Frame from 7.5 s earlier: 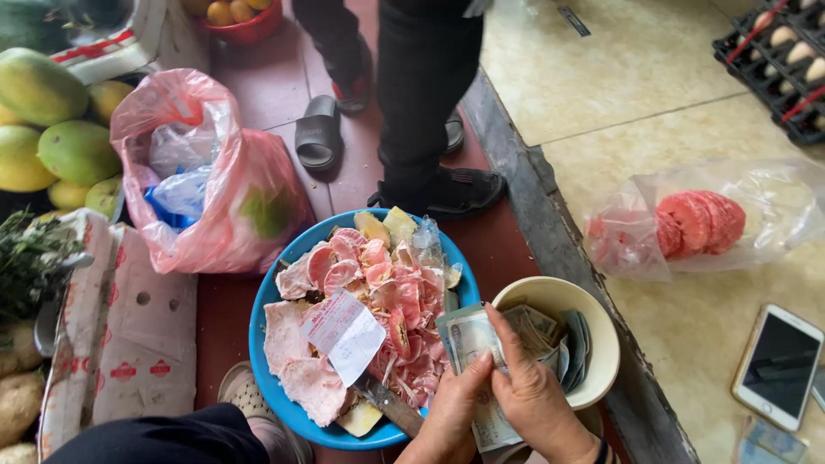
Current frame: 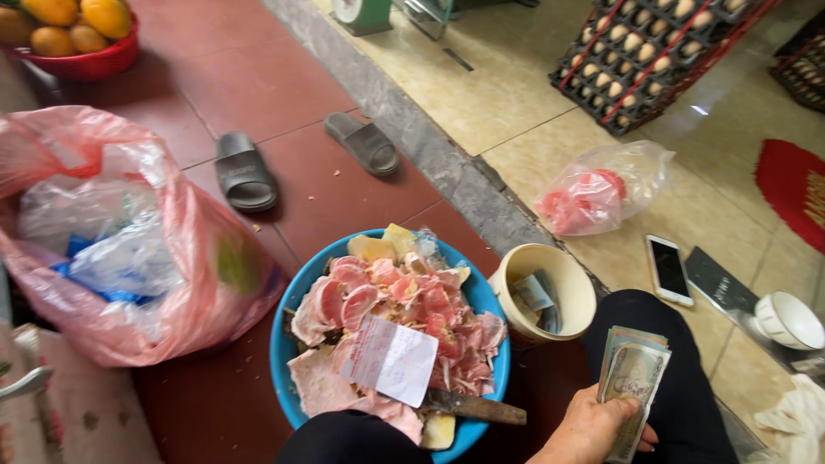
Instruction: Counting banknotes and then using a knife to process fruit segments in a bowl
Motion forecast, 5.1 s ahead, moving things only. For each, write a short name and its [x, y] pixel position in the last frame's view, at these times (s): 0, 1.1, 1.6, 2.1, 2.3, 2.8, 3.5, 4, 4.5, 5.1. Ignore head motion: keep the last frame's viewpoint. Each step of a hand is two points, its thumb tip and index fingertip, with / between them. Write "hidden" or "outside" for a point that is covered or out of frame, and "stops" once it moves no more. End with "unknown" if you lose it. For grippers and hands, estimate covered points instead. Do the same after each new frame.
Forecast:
stack of banknotes: [632, 387] [439, 277] [482, 284] [534, 293] [558, 297] [575, 399] [534, 395] [481, 355] [394, 326] [388, 322]
cream plastic bucket: [543, 295] [534, 284] [691, 173] [814, 211] hidden hidden hidden hidden hidden hidden
left hand: [633, 401]/[639, 401] [458, 282]/[468, 276] unknown

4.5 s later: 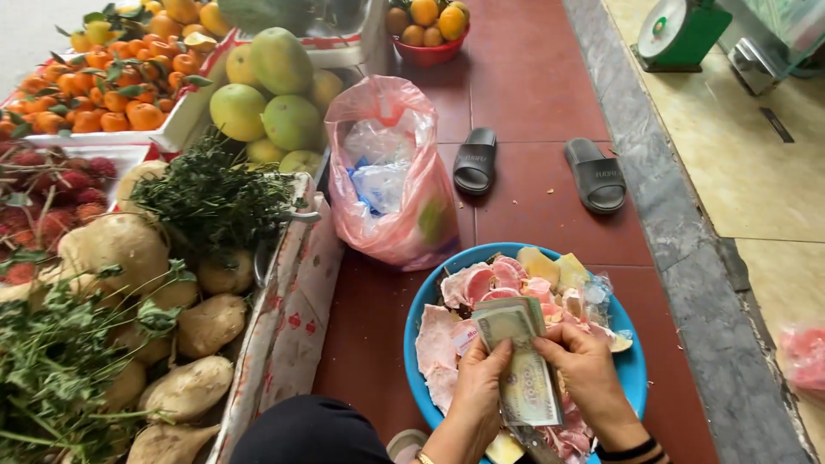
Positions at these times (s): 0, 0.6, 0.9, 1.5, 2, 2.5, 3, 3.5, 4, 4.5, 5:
stack of banknotes: [521, 361] [517, 353] [502, 342] [521, 350] [519, 346] [515, 345] [523, 346] [521, 344] stops
left hand: [514, 340]/[510, 327] [507, 337]/[500, 324] [490, 327]/[480, 313] [508, 334]/[503, 318] [503, 330]/[497, 316] [501, 328]/[493, 314] [503, 331]/[495, 318] [505, 332]/[496, 320] [506, 329]/[500, 316] [503, 326]/[496, 312] [499, 325]/[492, 311]
right hand: [534, 342]/[536, 347] [543, 325]/[546, 286] [599, 327]/[574, 318] [550, 331]/[544, 336] [538, 326]/[533, 325] [542, 328]/[531, 322] [553, 319]/[567, 280] [557, 320]/[569, 310] [538, 325]/[554, 333] [539, 322]/[537, 321] [550, 319]/[549, 292]

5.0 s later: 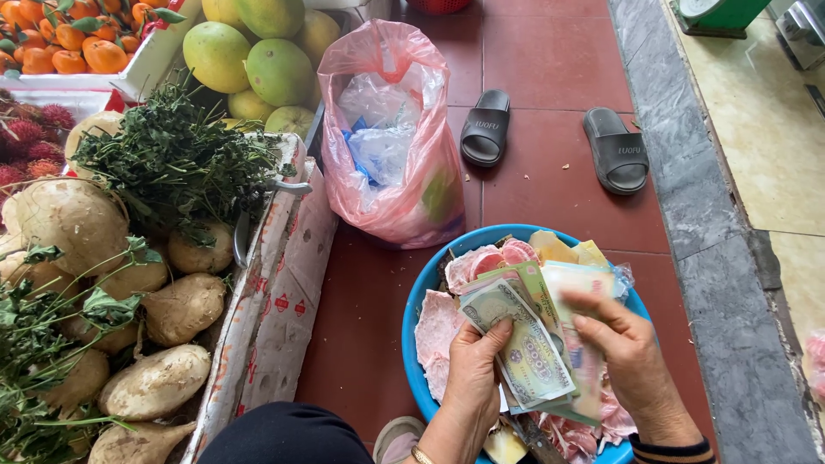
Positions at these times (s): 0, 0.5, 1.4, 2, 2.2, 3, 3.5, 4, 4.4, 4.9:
right hand: [571, 320]/[571, 289] [569, 323]/[574, 279] [547, 325]/[570, 337] [552, 323]/[565, 332] [563, 318]/[582, 310] [580, 316]/[596, 266] [585, 317]/[596, 286] [579, 316]/[581, 322] [574, 318]/[561, 309] [582, 317]/[605, 268]

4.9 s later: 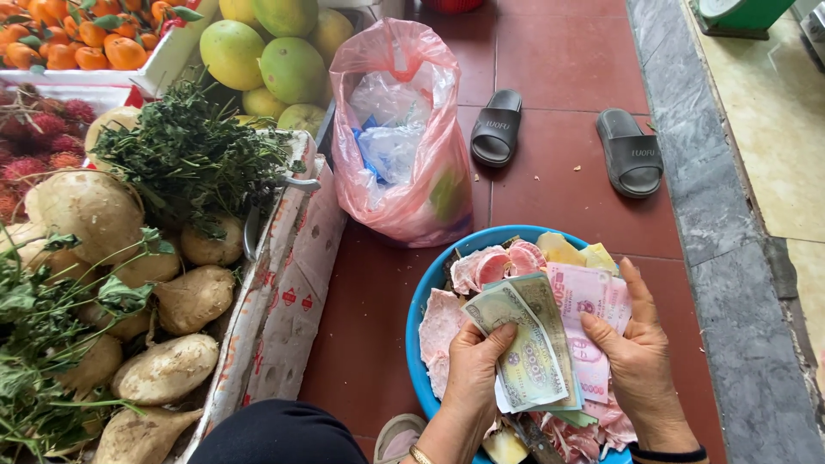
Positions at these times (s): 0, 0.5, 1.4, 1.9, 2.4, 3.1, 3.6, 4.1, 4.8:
stack of banknotes: [541, 339] [525, 343] [416, 258] [445, 272] [434, 312] [442, 337] [458, 354] stops
white paper receipt: hidden hidden [512, 359] [512, 359] [512, 359] [512, 359] [506, 361] [634, 358] [678, 370]
wooden-handled knife: [534, 442] [534, 442] [534, 442] [534, 442] [534, 442] [534, 442] [534, 442] [534, 442] [515, 433]
left hand: [516, 328]/[506, 311] [514, 327]/[496, 304] [410, 256]/[404, 240] [438, 270]/[436, 246] [426, 308]/[421, 284] [442, 333]/[406, 286] [395, 316]/[369, 278] [421, 260]/[410, 202] [500, 291]/[510, 278]
right hand: [586, 318]/[612, 269] [541, 322]/[542, 311] [680, 380]/[670, 357] [637, 394]/[628, 373] [577, 417]/[569, 399] [563, 424]/[557, 406] [538, 363]/[538, 352] [652, 382]/[661, 366] outside/[529, 408]

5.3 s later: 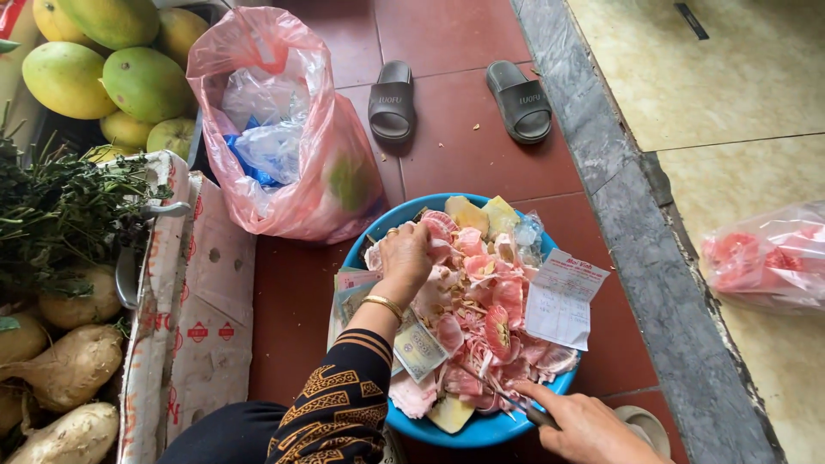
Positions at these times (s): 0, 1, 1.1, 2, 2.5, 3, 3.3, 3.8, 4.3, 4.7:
wooden-handled knife: [531, 411] [510, 394] stops
pink pomelo segment: [499, 333] [503, 326] [507, 327] [518, 291] [512, 289] [505, 298] [502, 297] [438, 284] [467, 286] [491, 278]
left hand: [444, 248]/[424, 240] [504, 325]/[498, 304] [509, 319]/[501, 302] [515, 276]/[519, 264] [510, 279]/[510, 274] [479, 275]/[489, 282] [489, 278]/[485, 280] [435, 264]/[441, 269] [430, 265]/[469, 258] [480, 270]/[481, 260]
right hand: [549, 431]/[515, 387] [509, 336]/[513, 341] [513, 332]/[515, 337] [525, 298]/[521, 304] [516, 286]/[517, 297] [522, 293]/[522, 296] [509, 309]/[518, 305] [562, 288]/[572, 286] [505, 300]/[507, 292] [496, 288]/[497, 282]

